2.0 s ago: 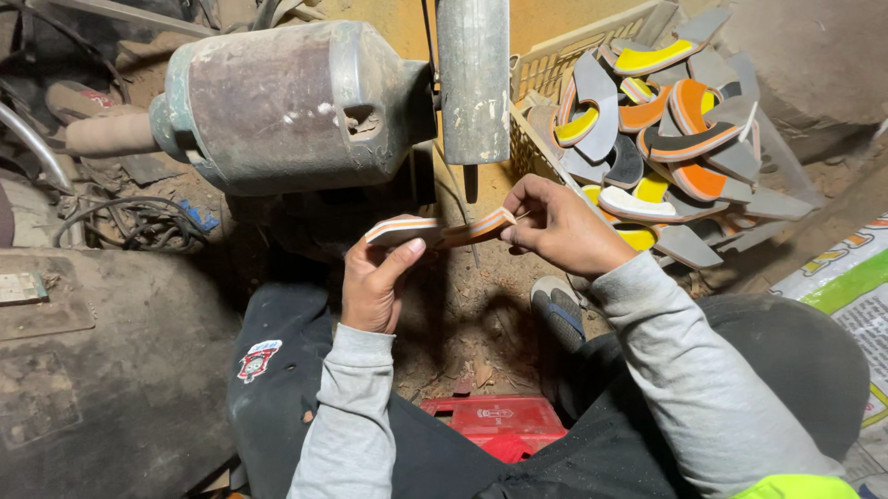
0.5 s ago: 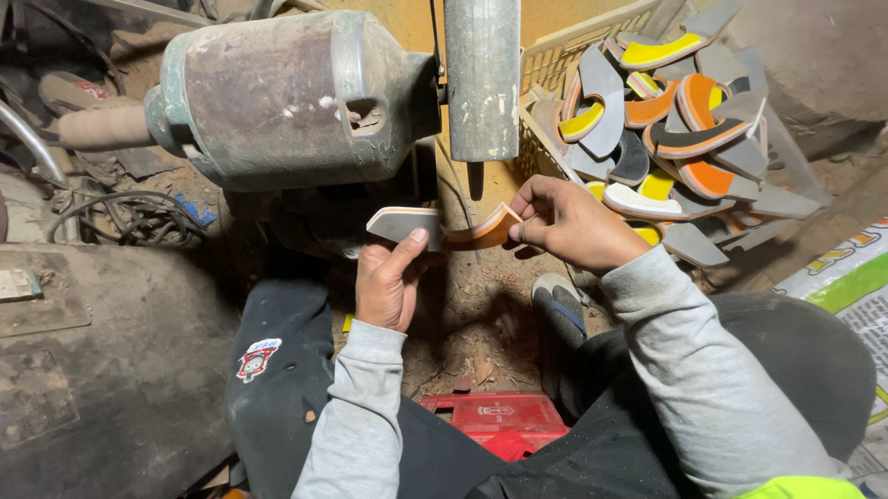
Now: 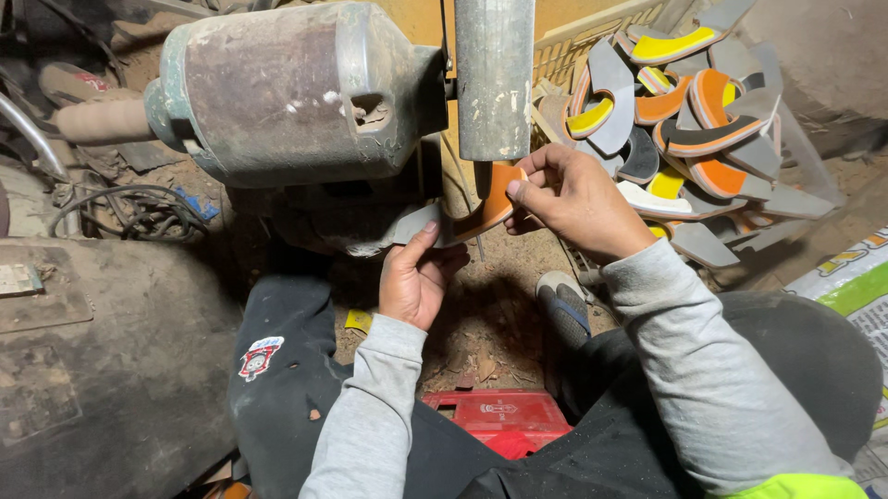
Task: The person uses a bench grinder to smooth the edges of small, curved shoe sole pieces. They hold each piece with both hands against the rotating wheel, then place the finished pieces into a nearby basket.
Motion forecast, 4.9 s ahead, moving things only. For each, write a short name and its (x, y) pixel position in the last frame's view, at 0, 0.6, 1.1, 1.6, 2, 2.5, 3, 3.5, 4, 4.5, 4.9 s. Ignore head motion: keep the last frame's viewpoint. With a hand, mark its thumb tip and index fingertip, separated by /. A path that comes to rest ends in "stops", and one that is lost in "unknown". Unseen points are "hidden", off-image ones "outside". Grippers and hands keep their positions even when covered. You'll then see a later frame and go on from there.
orange and gray curved sole piece: (459, 227) (460, 242) (465, 223) (449, 246) (445, 247) (469, 231) (469, 207) (444, 238) (452, 237) (545, 245) (525, 199)
left hand: (427, 227)/(440, 218) (423, 241)/(435, 227) (429, 227)/(442, 214) (414, 238)/(418, 223) (428, 250)/(428, 227) (441, 241)/(436, 222) (438, 215)/(439, 196) (408, 237)/(414, 224) (437, 262)/(435, 234) (551, 295)/(548, 286) (562, 255)/(567, 247)
right hand: (512, 186)/(519, 177) (507, 212)/(514, 205) (514, 181)/(521, 173) (502, 235)/(511, 217) (512, 265)/(510, 254) (533, 194)/(535, 179) (524, 166)/(529, 150) (499, 221)/(507, 209) (523, 227)/(520, 204) (546, 210)/(530, 195) (510, 167)/(509, 169)

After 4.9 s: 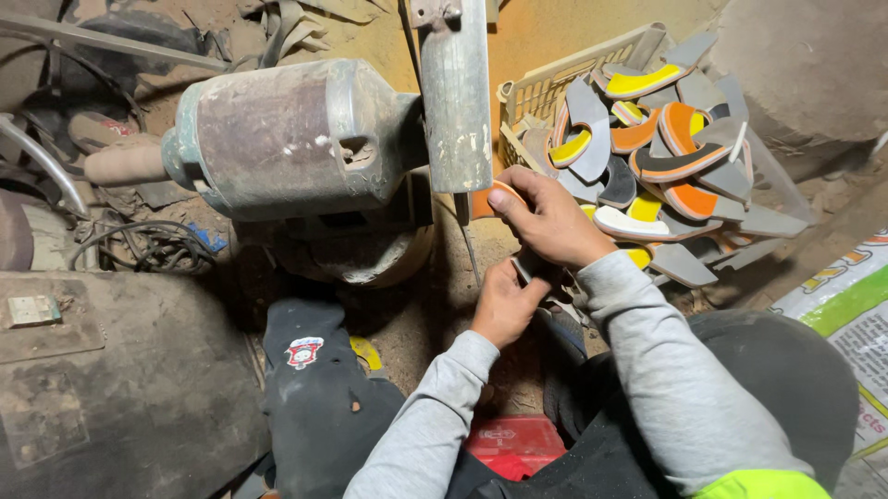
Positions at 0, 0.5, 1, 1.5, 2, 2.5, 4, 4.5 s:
orange and gray curved sole piece: (511, 226) (503, 222) (527, 275) (614, 223) (635, 92) (587, 62) stops
thick yellow and gray curved sole piece: hidden hidden hidden hidden hidden hidden (485, 263) (525, 263)
left hand: (550, 278)/(555, 270) (551, 280)/(559, 270) (485, 324)/(481, 298) (445, 373)/(437, 350) (428, 401)/(420, 378) (177, 469)/(179, 438) (476, 260)/(477, 271) (403, 359)/(391, 360)
right hand: (493, 196)/(494, 198) (485, 192)/(489, 190) (561, 242)/(564, 247) (637, 202)/(655, 194) (738, 117)/(741, 120) (661, 152)/(660, 146) (500, 278)/(495, 250) (537, 279)/(536, 256)

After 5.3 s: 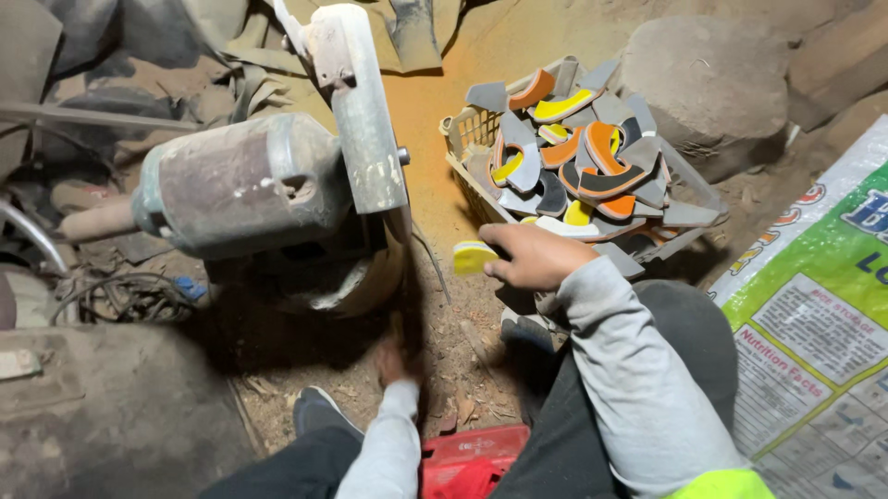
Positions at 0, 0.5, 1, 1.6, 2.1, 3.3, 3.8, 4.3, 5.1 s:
thick yellow and gray curved sole piece: (481, 259) (466, 233) (463, 232) (509, 209) (489, 223) (517, 332) (547, 372) (536, 350) (471, 245)
thin yellow and gray curved sole piece: (392, 339) (426, 310) stops
left hand: (421, 343)/(401, 317) (504, 264)/(505, 260) (502, 276)/(516, 276) (549, 398)/(544, 383) (511, 310)/(482, 281) (511, 377)/(513, 365) (529, 413)/(534, 396) (519, 391)/(525, 372) (508, 288)/(504, 270)
right hand: (487, 270)/(485, 247) (446, 217)/(447, 201) (436, 214)/(442, 212) (502, 202)/(511, 183) (476, 207)/(477, 188) (698, 417)/(712, 440) unknown

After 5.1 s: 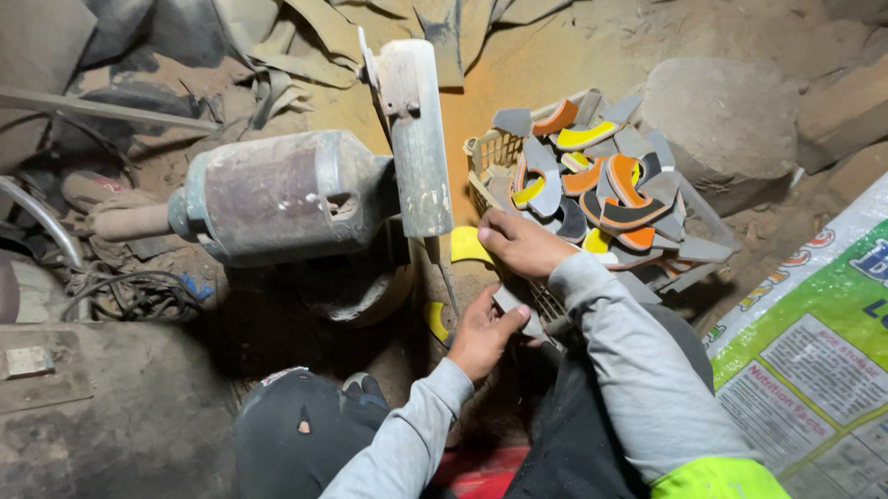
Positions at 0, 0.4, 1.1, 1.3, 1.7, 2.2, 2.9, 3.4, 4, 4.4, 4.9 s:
thick yellow and gray curved sole piece: (490, 265) (481, 262) (482, 273) (493, 283) (483, 266) (479, 265) (482, 271) (474, 266) (473, 271) (473, 281) (467, 272)
left hand: (524, 310)/(520, 292) (516, 294)/(521, 288) (522, 302)/(513, 300) (505, 320)/(495, 308) (518, 304)/(519, 299) (514, 298)/(519, 291) (532, 309)/(524, 298) (534, 307)/(529, 291) (515, 322)/(521, 303) (499, 312)/(507, 306) (480, 298)/(492, 308)
right hand: (477, 232)/(479, 233) (461, 220)/(466, 228) (464, 232)/(468, 230) (489, 246)/(486, 239) (469, 232)/(469, 231) (458, 225)/(460, 221) (474, 275)/(458, 235) (469, 274)/(461, 232) (463, 261)/(459, 224) (469, 253)/(465, 220) (463, 240)/(462, 216)

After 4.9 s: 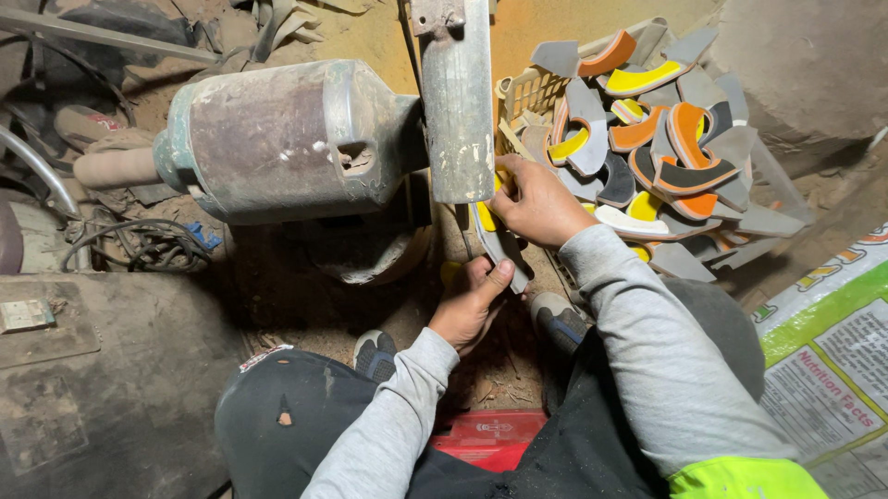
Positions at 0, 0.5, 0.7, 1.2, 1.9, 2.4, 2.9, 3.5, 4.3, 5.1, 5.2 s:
thick yellow and gray curved sole piece: (494, 234) (491, 227) (489, 224) (487, 218) (489, 233) (509, 252) (516, 233) (506, 234) (498, 243) (490, 235) (488, 235)
left hand: (508, 264)/(520, 275) (493, 251)/(511, 265) (488, 246)/(509, 257) (484, 235)/(506, 245) (504, 264)/(512, 277) (551, 294)/(533, 277) (562, 284)/(545, 264) (560, 285)/(547, 273) (530, 289)/(532, 279) (498, 269)/(510, 275) (496, 266)/(508, 272)
right hand: (491, 198)/(491, 170) (486, 183)/(491, 161) (487, 181)/(496, 156) (486, 174)/(493, 160) (487, 200)/(493, 165) (525, 241)/(489, 208) (520, 236)/(491, 189) (503, 232)/(486, 193) (491, 208)/(481, 189) (491, 188)/(493, 177) (490, 185)/(494, 174)

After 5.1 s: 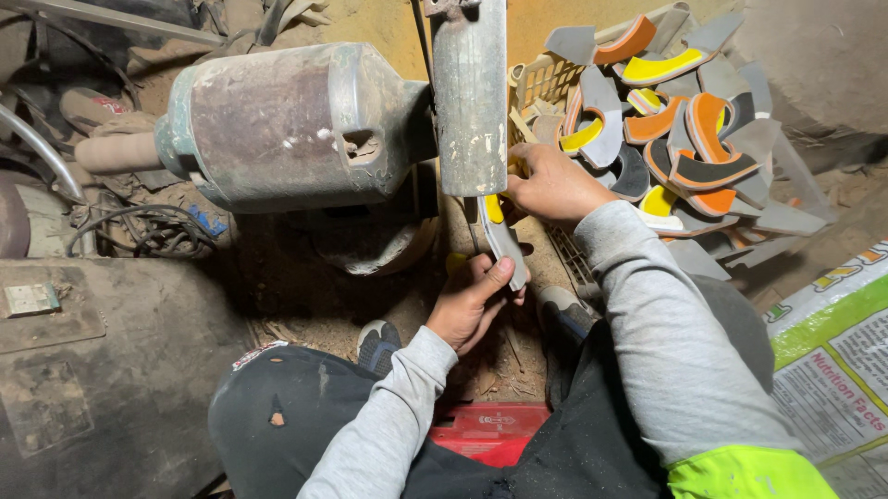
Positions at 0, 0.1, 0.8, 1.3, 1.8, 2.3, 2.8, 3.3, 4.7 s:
thick yellow and gray curved sole piece: (498, 227) (497, 227) (495, 212) (495, 226) (510, 234) (540, 246) (516, 226) (505, 218) (497, 220)
left hand: (506, 262)/(518, 269) (503, 259)/(516, 265) (489, 236)/(505, 210) (506, 261)/(519, 268) (559, 290)/(552, 272) (578, 307)/(573, 268) (567, 288)/(579, 273) (578, 279)/(588, 251) (514, 266)/(520, 249)
right hand: (500, 179)/(503, 167) (500, 175)/(504, 164) (504, 161)/(502, 164) (498, 181)/(502, 159) (512, 219)/(489, 188) (542, 221)/(531, 200) (518, 224)/(523, 181) (511, 221)/(509, 184) (498, 181)/(517, 167)

